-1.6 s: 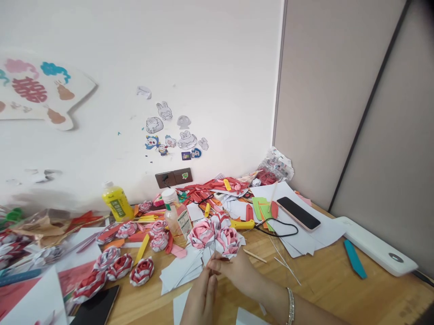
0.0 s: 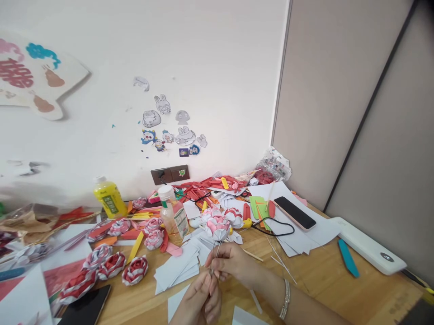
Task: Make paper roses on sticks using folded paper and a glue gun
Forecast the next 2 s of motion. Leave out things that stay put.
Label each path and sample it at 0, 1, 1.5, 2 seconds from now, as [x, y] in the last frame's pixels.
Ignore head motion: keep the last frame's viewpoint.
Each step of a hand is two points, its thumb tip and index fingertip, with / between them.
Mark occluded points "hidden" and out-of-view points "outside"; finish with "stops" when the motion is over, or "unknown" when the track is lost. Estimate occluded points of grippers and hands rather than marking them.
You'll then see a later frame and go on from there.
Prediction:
bunch of pink and white paper roses on wire stems: [218, 225] [200, 245] [195, 252] [199, 236]
left hand: [209, 277]/[212, 295] [207, 273]/[214, 276] [208, 282]/[206, 294] [200, 261]/[201, 273]
right hand: [210, 264]/[206, 269] [205, 290]/[207, 304] [205, 291]/[206, 308] [204, 263]/[211, 275]

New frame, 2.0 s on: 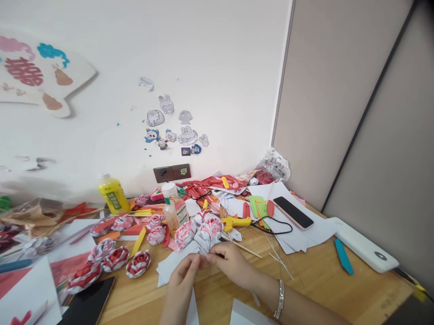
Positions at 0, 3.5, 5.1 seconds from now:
bunch of pink and white paper roses on wire stems: [201, 232] [119, 249] [119, 249]
red and white paper rose: [138, 264] [131, 271] [144, 270]
right hand: [205, 257]/[211, 270] [129, 281]/[132, 270] [163, 248]/[156, 233]

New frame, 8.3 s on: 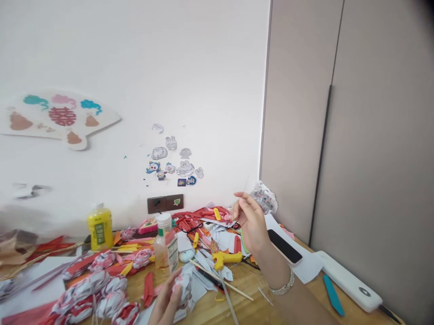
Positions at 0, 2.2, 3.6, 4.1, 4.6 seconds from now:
thin white wire stem: [242, 194] [202, 241] [211, 233] [212, 234] [207, 232]
right hand: [238, 200]/[234, 197] [232, 246]/[208, 242] [224, 239]/[215, 238] [225, 233]/[216, 236] [222, 235]/[213, 237]

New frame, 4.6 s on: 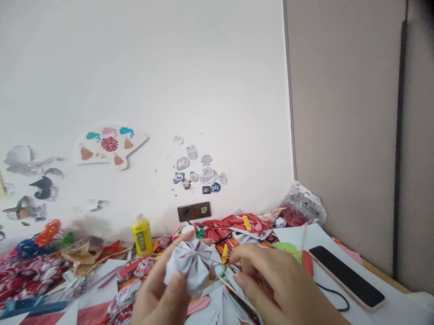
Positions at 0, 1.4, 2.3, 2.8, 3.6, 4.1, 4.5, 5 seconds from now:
pink and white paper rose: [191, 266] [198, 246] [199, 248] [202, 250] [221, 237] [213, 257] [219, 264] [220, 243]
thin white wire stem: [222, 264] [242, 233] [246, 228] [241, 230] [247, 225] [233, 236] [237, 237] [242, 227]
left hand: [183, 260]/[188, 237] [192, 235]/[197, 225] [196, 239]/[197, 229] [199, 239]/[199, 229] [174, 231]/[184, 233] [202, 239]/[212, 234] [217, 251]/[220, 244] [192, 242]/[199, 241]
right hand: [242, 270]/[231, 272] [260, 232]/[260, 242] [269, 220]/[271, 232] [262, 223]/[266, 236] [269, 210]/[271, 222] [251, 219]/[254, 230] [254, 217]/[255, 227] [263, 211]/[267, 224]

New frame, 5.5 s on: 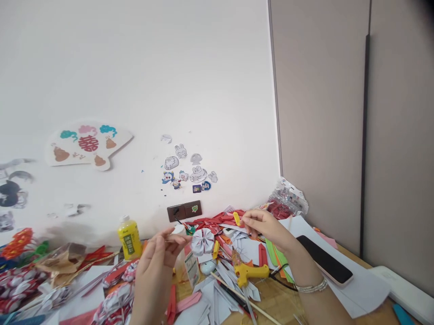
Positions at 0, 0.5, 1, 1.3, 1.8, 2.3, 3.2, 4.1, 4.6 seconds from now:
pink and white paper rose: [203, 242] [210, 270] [220, 288] [221, 294] [214, 306] [223, 301] [230, 302] [229, 294] [229, 289]
thin white wire stem: [225, 228] [221, 237] [217, 254] [217, 258] [219, 252] [229, 248] [225, 249] [231, 245] [230, 243]
left hand: [166, 233]/[173, 230] [194, 238]/[203, 241] [217, 253]/[221, 277] [218, 254]/[219, 284] [217, 261]/[234, 278] [223, 277]/[234, 287] [228, 276]/[234, 288] [231, 271]/[233, 281] [230, 266]/[229, 278]
right hand: [241, 218]/[243, 227] [232, 223]/[229, 230] [215, 239]/[209, 245] [212, 243]/[205, 247] [219, 231]/[220, 239] [230, 221]/[229, 231] [222, 229]/[225, 238] [229, 220]/[230, 229] [230, 218]/[230, 226]

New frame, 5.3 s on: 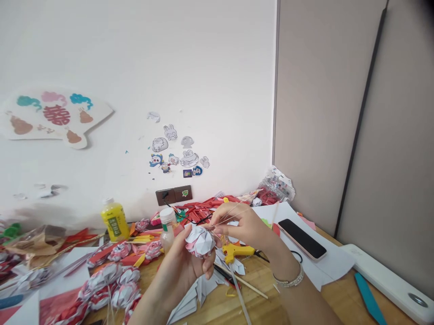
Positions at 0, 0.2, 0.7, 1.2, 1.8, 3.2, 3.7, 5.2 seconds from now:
pink and white paper rose: [200, 241] [198, 242] [192, 242] [197, 240] [195, 238] [186, 247] [186, 245] [185, 256]
thin white wire stem: [221, 223] [224, 219] [219, 221] [222, 221] [220, 215] [216, 201] [213, 196] [208, 240]
left hand: [197, 224]/[214, 231] [196, 224]/[210, 229] [190, 222]/[207, 232] [192, 222]/[206, 227] [198, 224]/[200, 224] [187, 223]/[195, 248] [188, 222]/[195, 245] [189, 230]/[197, 255]
right hand: [212, 229]/[211, 229] [210, 228]/[210, 230] [212, 227]/[208, 228] [217, 219]/[218, 230] [216, 213]/[223, 225] [206, 227]/[200, 215] [203, 223]/[200, 207] [201, 241]/[200, 250]

